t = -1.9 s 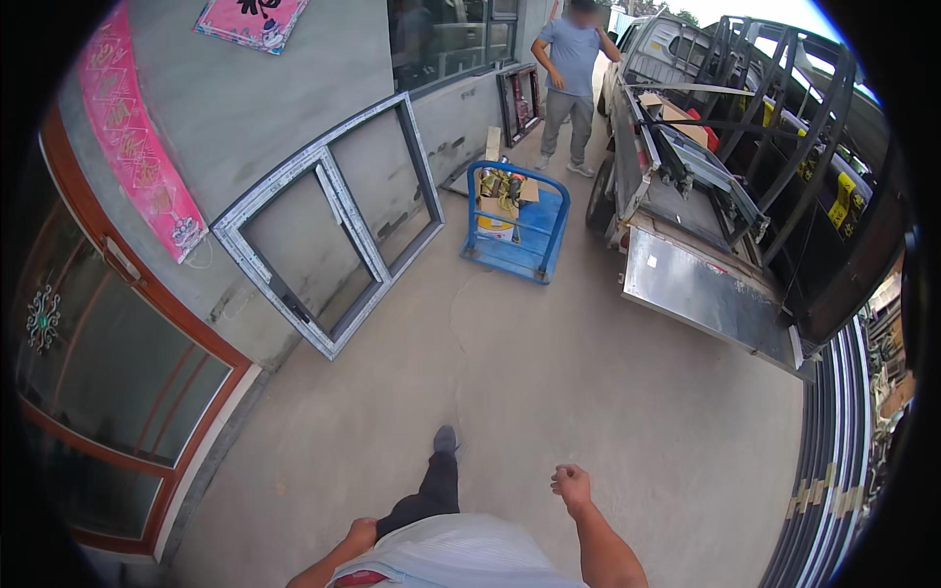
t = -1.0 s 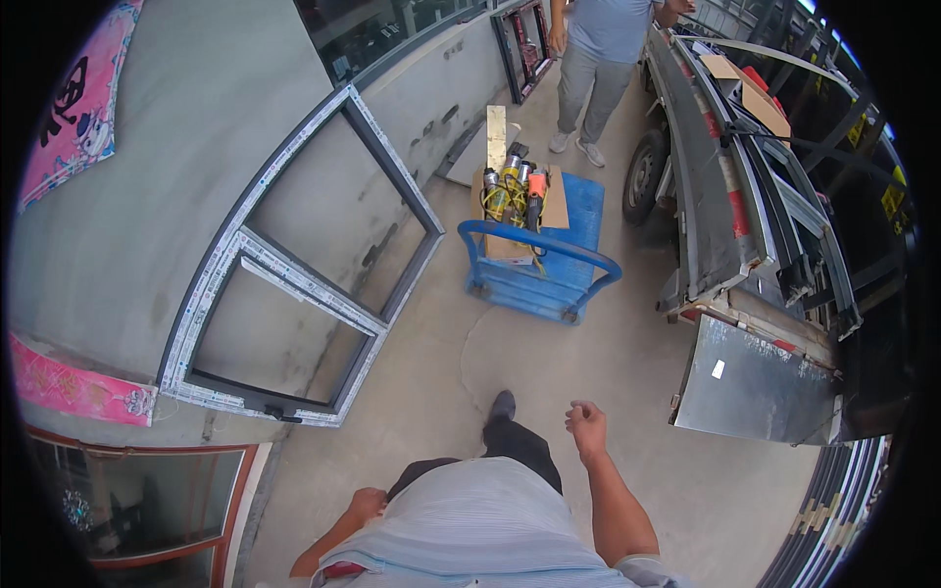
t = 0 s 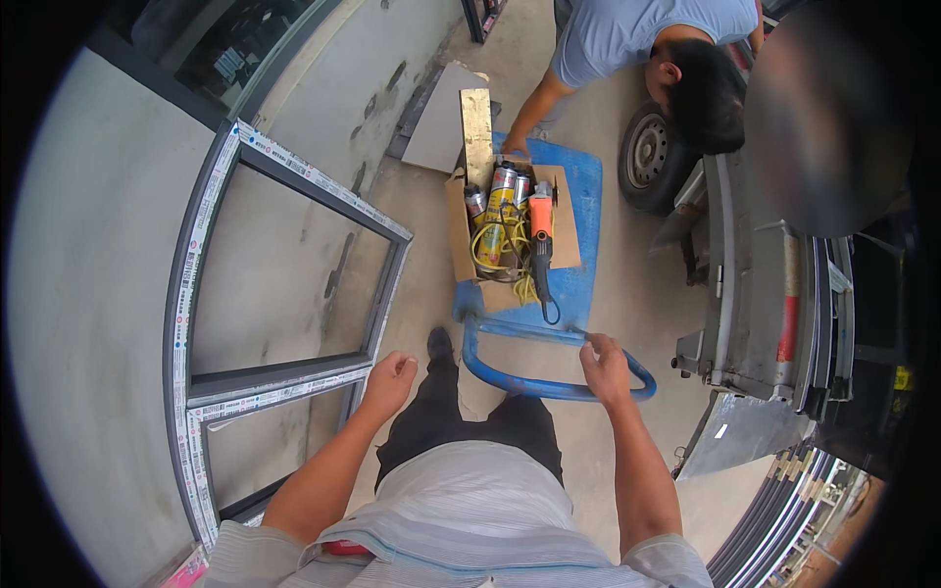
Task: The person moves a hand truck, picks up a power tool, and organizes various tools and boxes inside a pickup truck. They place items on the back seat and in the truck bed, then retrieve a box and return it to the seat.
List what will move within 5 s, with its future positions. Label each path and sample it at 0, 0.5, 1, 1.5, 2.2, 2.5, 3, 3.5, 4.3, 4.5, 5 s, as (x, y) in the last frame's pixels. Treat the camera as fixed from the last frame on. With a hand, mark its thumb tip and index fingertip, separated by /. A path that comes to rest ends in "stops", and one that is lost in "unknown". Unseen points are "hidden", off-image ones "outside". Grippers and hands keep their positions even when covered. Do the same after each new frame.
orange angle grinder with yellow cord: (541, 231) (541, 231) (542, 240) (545, 232) (618, 196) (652, 200) (664, 225) (699, 245) (800, 338) (790, 343) (653, 242)
left hand: (413, 363)/(414, 364) (497, 359)/(495, 354) (491, 369)/(495, 361) (489, 368)/(494, 361) (497, 354)/(490, 348) (477, 284)/(473, 294) (531, 274)/(532, 268) (590, 313)/(584, 292) (635, 334)/(628, 341) (612, 325)/(619, 325) (525, 284)/(547, 252)
right hand: (587, 346)/(590, 337) (531, 296)/(561, 283) (517, 291)/(538, 287) (541, 290)/(554, 290) (602, 271)/(606, 269) (621, 301)/(619, 293) (619, 355)/(622, 343) (639, 380)/(644, 368) (678, 451)/(681, 431) (653, 449)/(664, 425) (521, 388)/(525, 360)

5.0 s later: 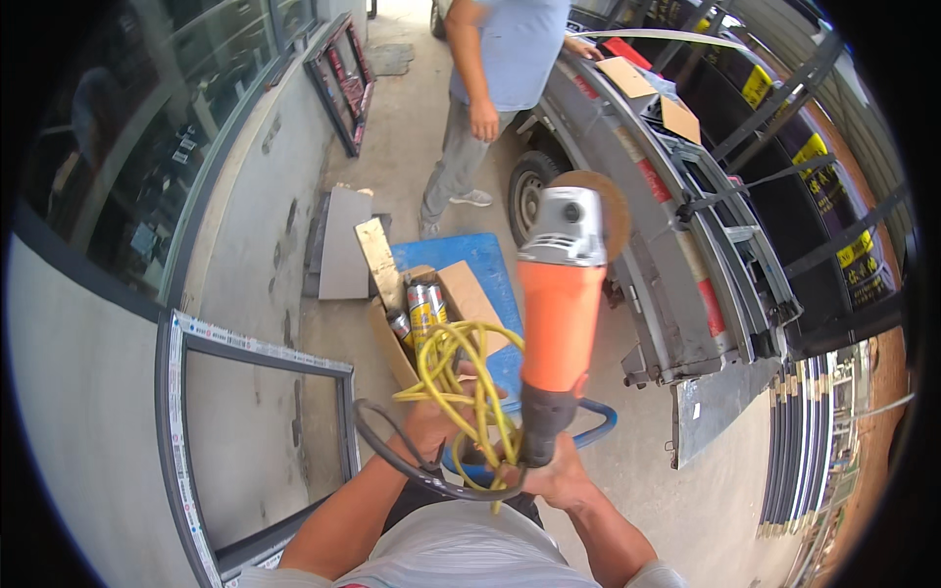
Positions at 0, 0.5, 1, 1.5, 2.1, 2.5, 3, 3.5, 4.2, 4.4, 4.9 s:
blue platform hand truck: (500, 345) (500, 345) (500, 345) (500, 345) (500, 345) (500, 345) (465, 383) (461, 359) (462, 351) stops
orange angle grinder with yellow cord: (556, 353) (367, 347) (307, 388) (220, 336) (216, 332) (233, 333) (232, 335) (227, 334) (229, 330) (228, 332) (226, 338)
left hand: (475, 406)/(482, 371) (359, 404)/(401, 358) (316, 430)/(336, 388) (217, 377)/(253, 336) (211, 353)/(245, 347) (229, 352)/(258, 347) (227, 351)/(256, 351) (221, 352)/(252, 350) (224, 349)/(252, 346) (224, 351)/(252, 347) (221, 356)/(250, 354)
right hand: (503, 478)/(498, 456) (431, 497)/(399, 474) (383, 520)/(363, 511) (268, 478)/(277, 462) (250, 464)/(256, 442) (320, 439)/(325, 427) (474, 473)/(496, 475) (465, 477)/(491, 477) stops

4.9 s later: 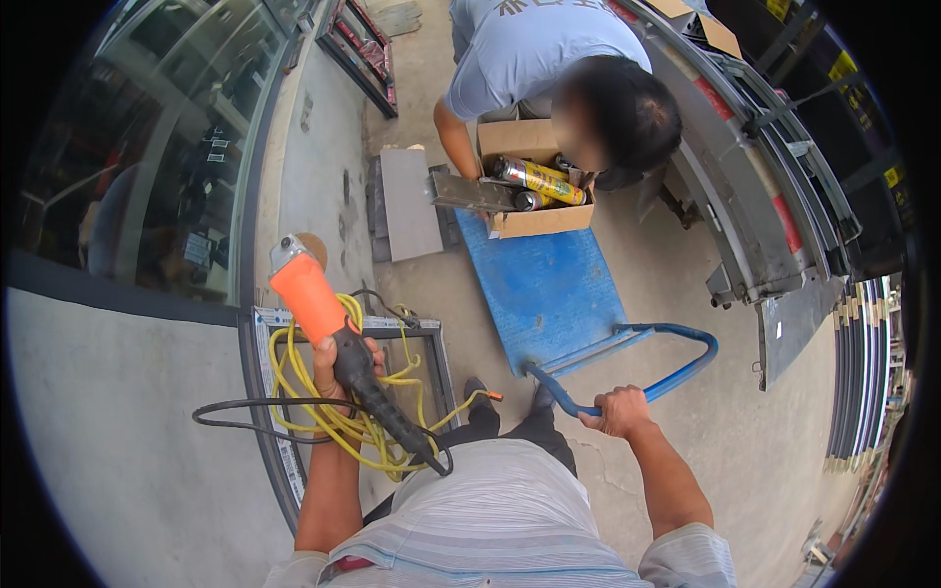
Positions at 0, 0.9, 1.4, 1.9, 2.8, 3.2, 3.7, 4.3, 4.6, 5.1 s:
blue platform hand truck: (547, 285) (542, 277) (547, 298) (560, 328) (571, 349) (592, 330) stops
orange angle grinder with yellow cord: (322, 318) (330, 331) (346, 347) (415, 393) (438, 247) (370, 152) (336, 127) (387, 35) (411, 2) outside
left hand: (321, 338)/(351, 328) (330, 351)/(359, 340) (348, 365)/(377, 356) (444, 421)/(447, 406) (462, 266)/(461, 251) (381, 164)/(393, 173) (339, 132)/(351, 143) (395, 33)/(400, 46) outside/(423, 8) outside
right hand: (583, 418)/(604, 414) (586, 424)/(606, 421) (583, 466)/(602, 461) (600, 510)/(617, 506) (599, 490)/(597, 486) (582, 364)/(584, 372) (559, 310)/(558, 318) (548, 106)/(550, 116) (453, 23)/(455, 21) (421, 4)/outside

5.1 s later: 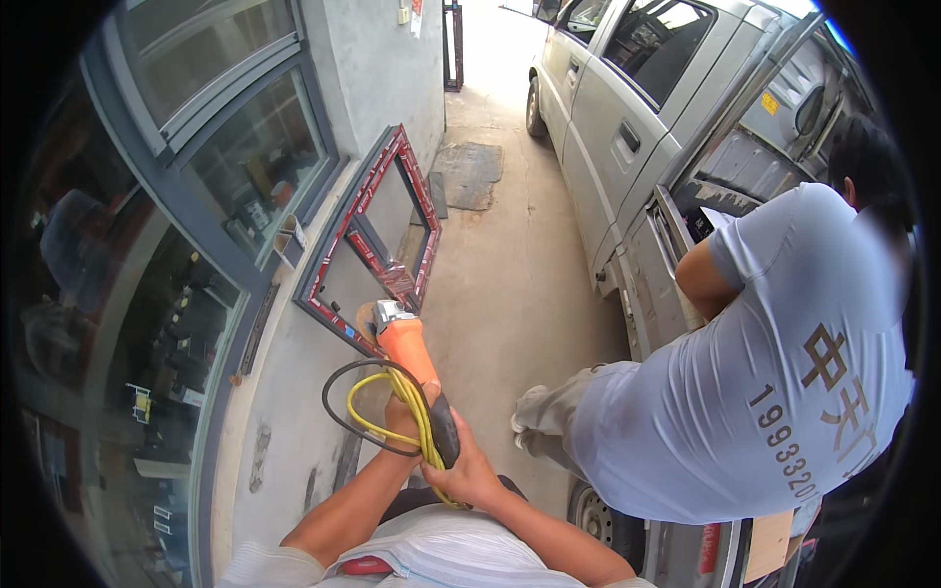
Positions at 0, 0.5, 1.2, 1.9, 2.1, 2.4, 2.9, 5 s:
orange angle grinder with yellow cord: (416, 370) (462, 253) (548, 187) (624, 185) (625, 188) (631, 187) (665, 169) hidden
left hand: (434, 387)/(434, 386) (475, 264)/(472, 267) (545, 199)/(544, 210) (577, 156)/(578, 180) (590, 152)/(587, 166) (617, 142)/(616, 151) (631, 141)/(630, 150) (619, 143)/(620, 149)
right hand: (423, 469)/(454, 410) (462, 324)/(486, 288) (517, 217)/(549, 216) (593, 197)/(614, 209) (588, 191)/(613, 210) (577, 171)/(612, 200) (583, 134)/(599, 167) unknown

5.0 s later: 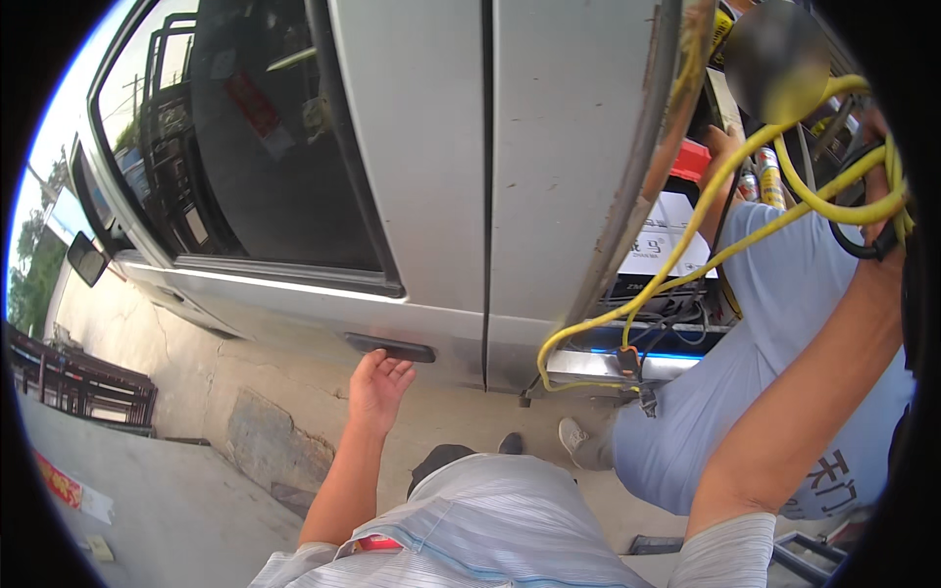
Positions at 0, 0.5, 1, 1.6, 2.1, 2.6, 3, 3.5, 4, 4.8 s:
orange angle grinder with yellow cord: hidden (896, 204) (876, 454) hidden (424, 71) (326, 110) (314, 110) (319, 194) (409, 150) (369, 164)
silver pickup rear door: (316, 294) (320, 292) (305, 310) (205, 434) (223, 477) (206, 447) (168, 244) stops
left hand: (376, 350)/(384, 351) (370, 339)/(390, 349) (365, 353)/(384, 366) (293, 494)/(299, 478) (282, 573)/(283, 562) (287, 571)/(291, 565) (358, 483)/(364, 485) (347, 281)/(338, 270) (345, 277)/(341, 280) (351, 183)/(370, 196)

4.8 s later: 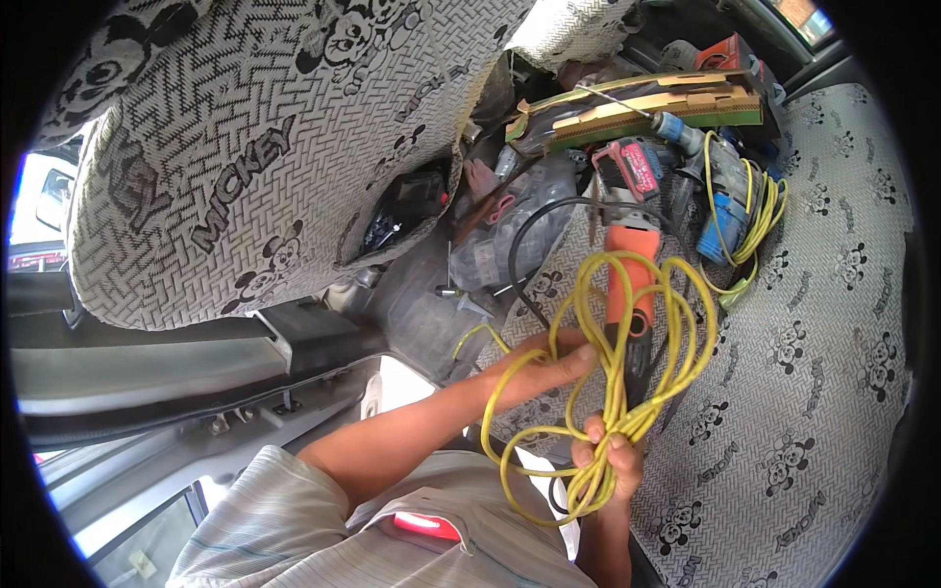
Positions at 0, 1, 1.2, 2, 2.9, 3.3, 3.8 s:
orange angle grinder with yellow cord: (631, 294) (530, 197) (515, 168) (497, 122) (494, 89) (523, 95) (520, 98)
left hand: (589, 349)/(598, 360) (556, 247)/(563, 247) (546, 212)/(548, 207) (524, 161)/(512, 129) (516, 109)/(512, 69) (530, 124)/(533, 94) (527, 126)/(533, 93)
right hand: (614, 442)/(609, 401) (603, 324)/(627, 302) (629, 314)/(650, 304) (626, 321)/(638, 311) stops

